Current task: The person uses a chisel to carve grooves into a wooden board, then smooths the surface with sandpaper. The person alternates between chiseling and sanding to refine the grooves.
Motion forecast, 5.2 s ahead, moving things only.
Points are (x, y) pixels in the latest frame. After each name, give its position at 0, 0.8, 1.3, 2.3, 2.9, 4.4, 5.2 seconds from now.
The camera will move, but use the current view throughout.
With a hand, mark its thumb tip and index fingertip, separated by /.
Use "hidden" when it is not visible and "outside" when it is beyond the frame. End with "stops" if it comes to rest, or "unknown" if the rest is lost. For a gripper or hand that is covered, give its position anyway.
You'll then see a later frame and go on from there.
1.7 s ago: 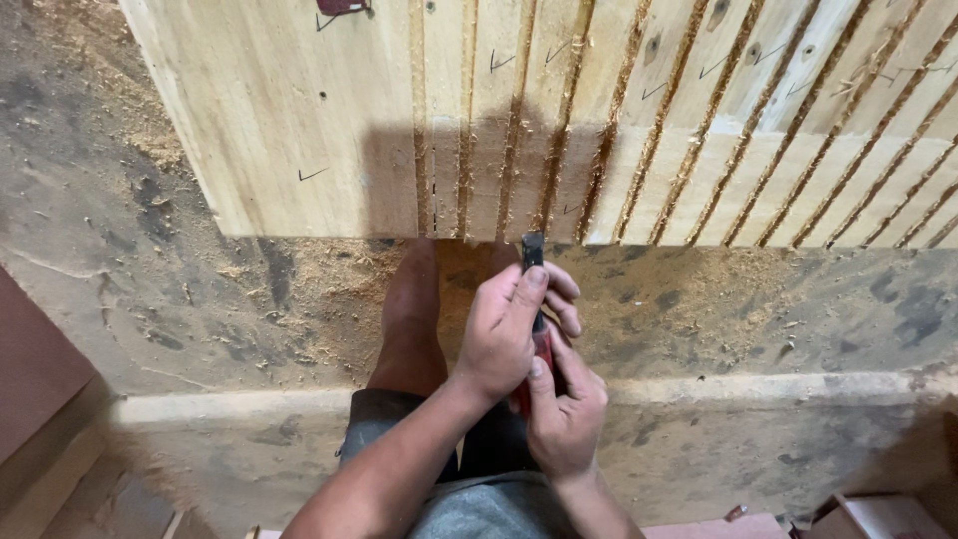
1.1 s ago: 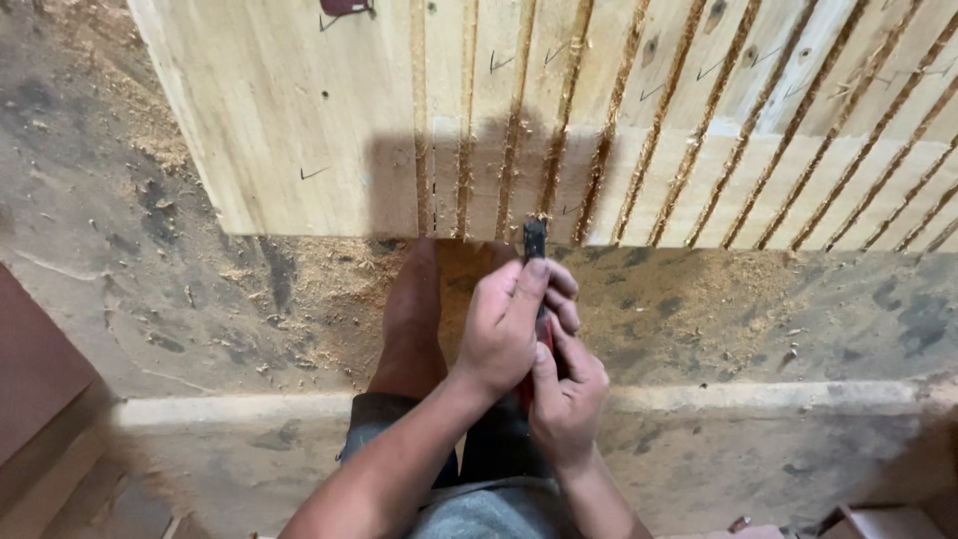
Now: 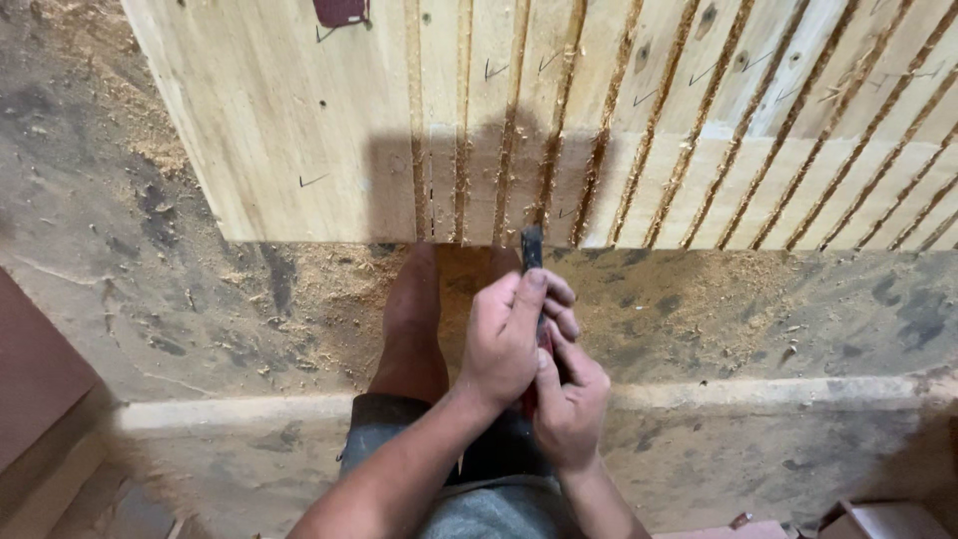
red-handled chisel: (540, 326) (546, 316) (548, 322) (547, 308) (552, 301) (550, 291) (555, 287)
left hand: (536, 268)/(567, 295) (541, 263)/(568, 293) (540, 259)/(567, 289) (535, 268)/(570, 278) stops
right hand: (540, 345)/(537, 319) (544, 344)/(543, 316) (545, 342)/(538, 314) (547, 334)/(539, 305) (551, 325)/(539, 298) (549, 307)/(534, 290) (556, 309)/(541, 286)

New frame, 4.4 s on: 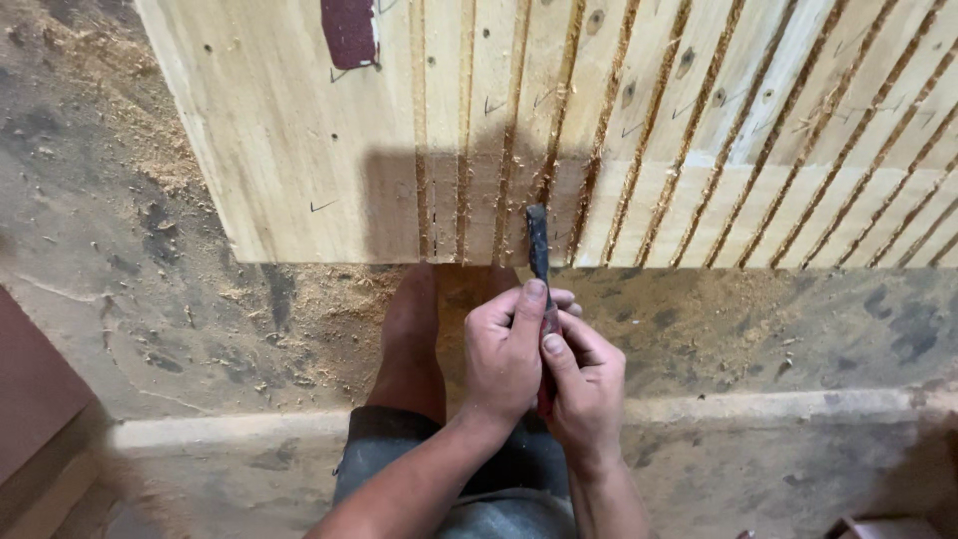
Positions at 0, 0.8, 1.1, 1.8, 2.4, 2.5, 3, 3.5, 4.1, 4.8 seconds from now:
red-handled chisel: (548, 310) (553, 306) (554, 301) (556, 292) (556, 291) (554, 301) (560, 287) (615, 346) (591, 338) (574, 340)
left hand: (537, 279)/(567, 296) (543, 276)/(568, 293) (542, 289)/(554, 296) (543, 284)/(555, 302) (542, 285)/(559, 302) (542, 285)/(562, 301) (545, 282)/(560, 301) (570, 225)/(584, 158) (575, 304)/(581, 226) (568, 295)/(589, 285)
right hand: (547, 326)/(533, 308) (554, 328)/(539, 305) (555, 321)/(537, 300) (555, 325)/(538, 307) (554, 323)/(533, 312) (554, 323)/(537, 307) (558, 318)/(537, 305) (611, 364)/(593, 345) (590, 364)/(583, 344) (569, 360)/(567, 344)

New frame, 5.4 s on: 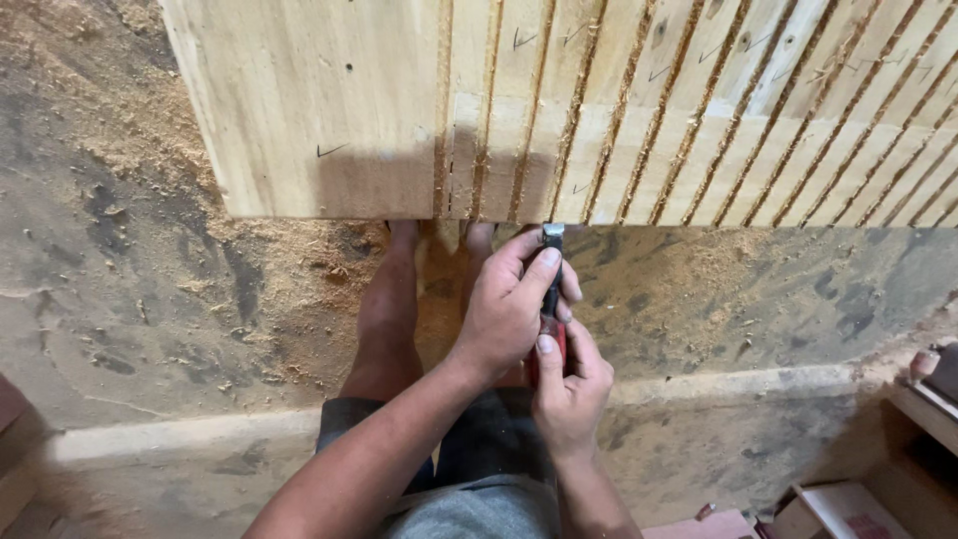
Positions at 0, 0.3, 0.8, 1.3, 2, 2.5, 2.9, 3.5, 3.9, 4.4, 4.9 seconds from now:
red-handled chisel: (551, 310) (553, 308) (549, 311) (547, 306) (549, 292) (553, 285) (552, 279) (553, 276) (553, 287) (558, 266) (550, 280)
left hand: (554, 252)/(572, 254) (555, 247)/(572, 257) (553, 247)/(583, 241) (549, 239)/(580, 255) (547, 250)/(573, 271) stops
right hand: (546, 336)/(554, 306) (545, 335)/(548, 310) (539, 335)/(535, 314) (543, 330)/(554, 299) (543, 320)/(553, 289) (544, 314)/(543, 293) (545, 305)/(543, 282) (546, 304)/(547, 280) (546, 311)/(546, 285) (549, 304)/(546, 281) (544, 301)/(546, 277)

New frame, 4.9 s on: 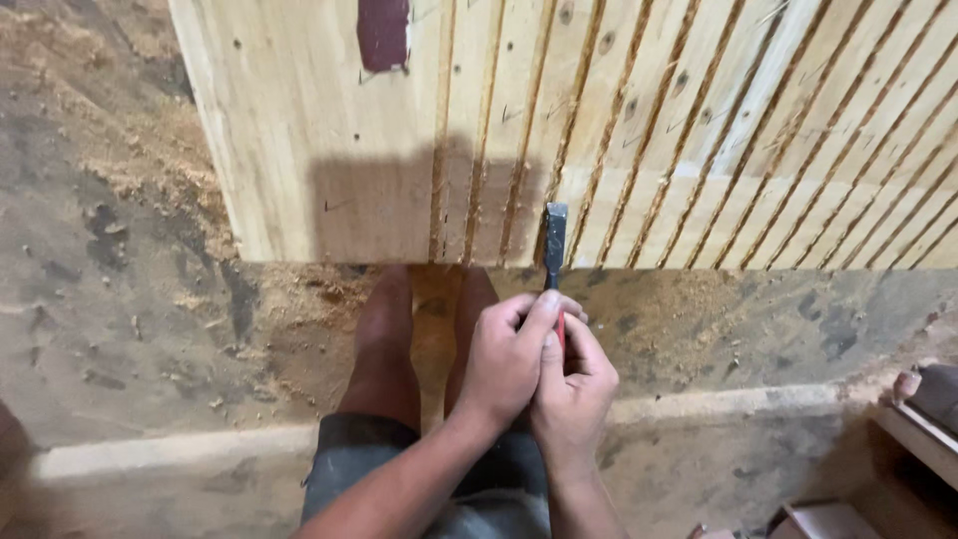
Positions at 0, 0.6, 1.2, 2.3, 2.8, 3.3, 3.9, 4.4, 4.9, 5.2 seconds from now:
red-handled chisel: (557, 305) (563, 291) (576, 313) (834, 208) (810, 151) (807, 157) (807, 158) (806, 170) (788, 207) (763, 286)
left hand: (556, 282)/(579, 302) (559, 273)/(582, 294) (566, 298)/(583, 300) (567, 274)/(572, 242) (563, 242)/(571, 208) (558, 242)/(568, 207) stops
right hand: (550, 325)/(551, 302) (557, 311)/(556, 288) (572, 372)/(590, 323) (935, 273)/(807, 193) outside/(778, 139) outside/(776, 150) outside/(777, 147) (932, 265)/(761, 161) (860, 301)/(743, 196) (795, 360)/(693, 267)

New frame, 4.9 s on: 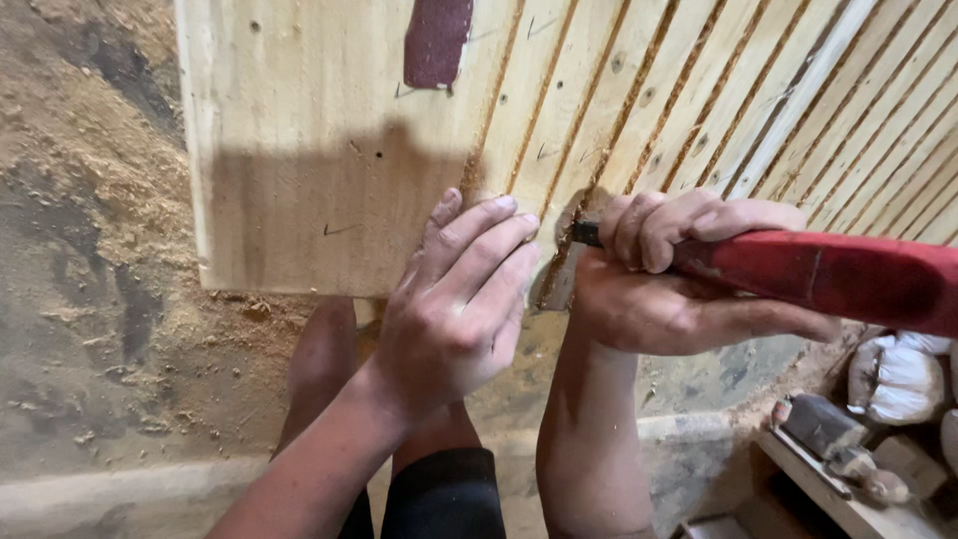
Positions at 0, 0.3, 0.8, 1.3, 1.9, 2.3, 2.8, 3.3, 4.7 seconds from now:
red-handled chisel: (753, 264) (725, 338) (771, 207) (776, 197) (778, 196) (765, 206) (776, 198) (764, 210) (921, 106)
folded maroon sandpaper: (436, 40) (436, 40) (436, 40) (436, 40) (436, 40) (436, 40) (436, 40) (436, 40) (491, 16)
left hand: (516, 279)/(534, 245) (517, 279)/(536, 247) (514, 281)/(536, 247) (516, 279)/(537, 246) (510, 275)/(538, 245) (515, 276)/(541, 245) (514, 274)/(540, 246) (515, 269)/(540, 243) (515, 124)/(518, 12)
right hand: (819, 358)/(711, 249) (753, 408)/(660, 315) (843, 293)/(731, 209) (865, 280)/(736, 202) (904, 268)/(754, 200) (888, 268)/(737, 201) (898, 282)/(740, 204) (894, 270)/(747, 204) (702, 220)/(722, 186)

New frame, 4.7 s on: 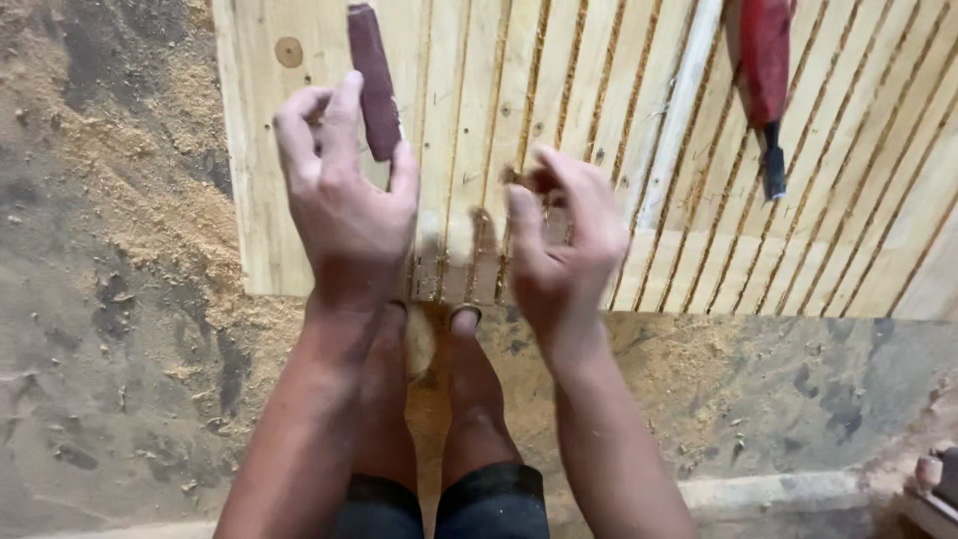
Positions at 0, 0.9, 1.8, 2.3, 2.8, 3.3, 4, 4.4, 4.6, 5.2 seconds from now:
folded maroon sandpaper: (374, 82) (564, 262) (542, 281) (538, 270) (537, 259) (539, 264) (537, 161) (548, 97) (525, 212) (540, 162)
left hand: (390, 140)/(354, 72) (367, 119)/(404, 81) (427, 50)/outside (418, 14)/outside outside outside (401, 33)/outside outside outside (416, 7)/outside
right hand: (523, 181)/(537, 157) (578, 293)/(580, 282) (551, 301)/(560, 296) (540, 269)/(551, 271) (542, 248)/(543, 266) (547, 238)/(558, 242) (532, 171)/(537, 183) (550, 103)/(536, 113) (524, 210)/(525, 227) (542, 161)/(533, 166)

